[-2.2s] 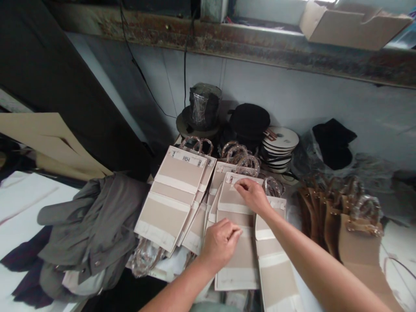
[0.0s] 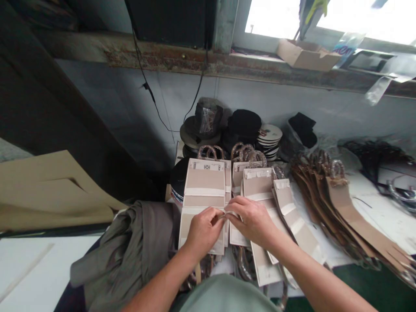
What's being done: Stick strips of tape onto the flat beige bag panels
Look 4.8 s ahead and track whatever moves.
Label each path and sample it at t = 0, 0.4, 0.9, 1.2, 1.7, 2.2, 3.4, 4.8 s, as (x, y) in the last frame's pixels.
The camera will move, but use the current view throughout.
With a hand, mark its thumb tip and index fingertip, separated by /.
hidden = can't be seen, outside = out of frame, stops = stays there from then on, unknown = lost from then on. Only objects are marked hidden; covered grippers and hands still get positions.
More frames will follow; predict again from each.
long tape strip with yellowish backing: (222, 216) (159, 243) (206, 215) (207, 227) (203, 234) (192, 248) (204, 208) (165, 252)
left hand: (225, 218)/(225, 220) (214, 210)/(217, 215) (210, 209)/(208, 206) (210, 207)/(202, 196) (210, 213)/(208, 201) (206, 204)/(208, 209) (203, 205)/(205, 206) (205, 213)/(209, 215)
right hand: (230, 214)/(227, 214) (223, 180)/(223, 185) (218, 166)/(219, 165) (221, 163)/(221, 164) (214, 204)/(212, 206) (214, 197)/(214, 199) (207, 155)/(207, 155) (207, 188)/(207, 192)

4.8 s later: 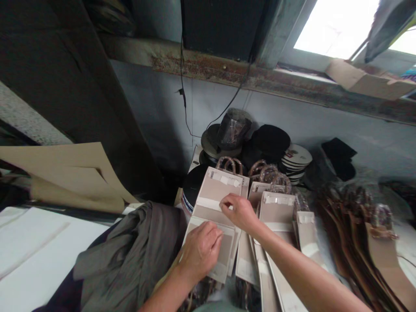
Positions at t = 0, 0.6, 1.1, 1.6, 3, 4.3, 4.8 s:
long tape strip with yellowish backing: (170, 270) (195, 239) (186, 240) (180, 254) (217, 224) (213, 222) (213, 244)
flat beige bag panel with handles: (214, 220) (214, 220) (201, 219) (196, 221) (193, 218) stops
left hand: (218, 234)/(222, 238) (200, 211)/(202, 212) (185, 217)/(184, 218) (183, 227)/(181, 229) (219, 225)/(221, 229) (213, 222)/(217, 214) (221, 228)/(221, 223)
right hand: (224, 206)/(223, 210) (210, 174)/(212, 168) (215, 198)/(213, 192) (215, 207)/(212, 196) (223, 221)/(224, 224) (244, 180)/(243, 178) (240, 190)/(237, 189)

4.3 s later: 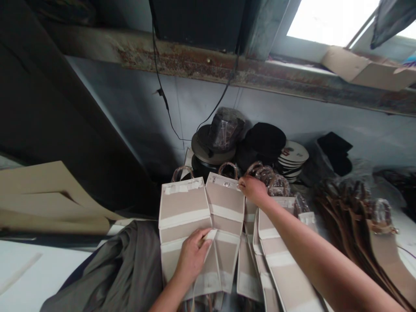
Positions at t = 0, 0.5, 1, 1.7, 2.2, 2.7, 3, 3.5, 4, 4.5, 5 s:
long tape strip with yellowish backing: (209, 241) (210, 269) (215, 240) (208, 267) (209, 278) (205, 294) (203, 299) (206, 293) (211, 248) (204, 272) (204, 259)
left hand: (209, 240)/(213, 230) (218, 249)/(218, 241) (218, 250)/(219, 256) (215, 240)/(214, 245) (212, 257)/(215, 240) (209, 261)/(207, 274) (212, 260)/(206, 273) (218, 261)/(220, 256) (211, 249)/(215, 254) (211, 241)/(212, 247) (210, 235)/(212, 239)
right hand: (240, 186)/(239, 183) (236, 203)/(233, 200) (222, 248)/(226, 249) (226, 184)/(226, 186) (231, 183)/(228, 177) (223, 190)/(222, 186) (217, 256)/(214, 262) (224, 248)/(220, 255) (216, 244)/(219, 246) (216, 179)/(217, 183) (217, 174)/(215, 166)

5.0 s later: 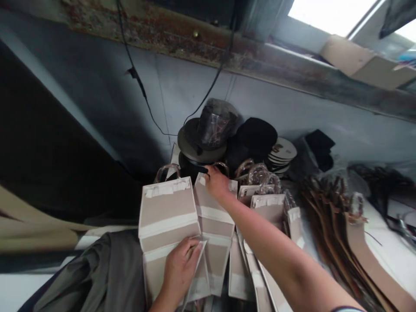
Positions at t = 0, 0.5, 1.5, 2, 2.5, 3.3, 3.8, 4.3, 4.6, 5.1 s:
long tape strip with yellowish backing: (194, 273) (205, 296) outside outside outside hidden outside outside outside outside
flat beige bag panel with handles: (296, 229) (296, 229) (322, 279) (283, 263) (276, 271) (258, 257) stops
left hand: (200, 245)/(203, 249) (213, 271)/(212, 266) outside (308, 303)/(286, 293) (281, 270)/(270, 267) outside outside outside outside (324, 284)/(318, 281)
right hand: (207, 175)/(205, 166) (286, 244)/(279, 239) (342, 243)/(328, 239) (308, 227)/(300, 227) (298, 252)/(301, 235) outside outside outside outside (316, 221)/(310, 222)

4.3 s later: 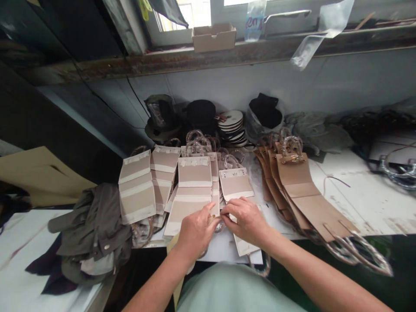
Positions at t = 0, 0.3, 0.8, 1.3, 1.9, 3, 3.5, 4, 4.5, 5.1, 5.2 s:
long tape strip with yellowish backing: (174, 247) (178, 226) (203, 224) (206, 222) (203, 239) (207, 225) (206, 228) (205, 234) (184, 222) (203, 227) (203, 227)
left hand: (217, 218)/(216, 208) (219, 208)/(221, 216) (215, 198)/(216, 198) (217, 198)/(218, 196) (225, 202)/(226, 200) (220, 197)/(222, 200) (219, 199)/(217, 190) (223, 200)/(221, 204) (225, 202)/(226, 207) (215, 198)/(214, 201) (216, 198)/(215, 201)
right hand: (224, 215)/(223, 217) (226, 203)/(224, 206) (244, 169)/(244, 171) (243, 171)/(245, 169) (240, 177)/(237, 174) (240, 172)/(239, 175) (240, 170)/(241, 168) (225, 198)/(223, 198) (229, 181)/(228, 187) (229, 172)/(229, 177) (228, 173)/(228, 176)

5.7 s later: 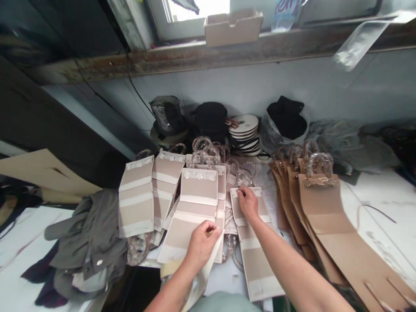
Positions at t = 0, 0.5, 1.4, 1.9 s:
long tape strip with yellowish backing: (203, 276) (194, 281) (166, 252) (163, 290)
flat beige bag panel with handles: (194, 213) (192, 217) (193, 226) (203, 228)
left hand: (220, 229)/(218, 235) (200, 242)/(196, 251) (168, 234)/(169, 241) (172, 255)/(170, 263)
right hand: (240, 191)/(239, 191) (209, 195)/(212, 191) (207, 198)/(207, 194) (221, 199)/(222, 193)

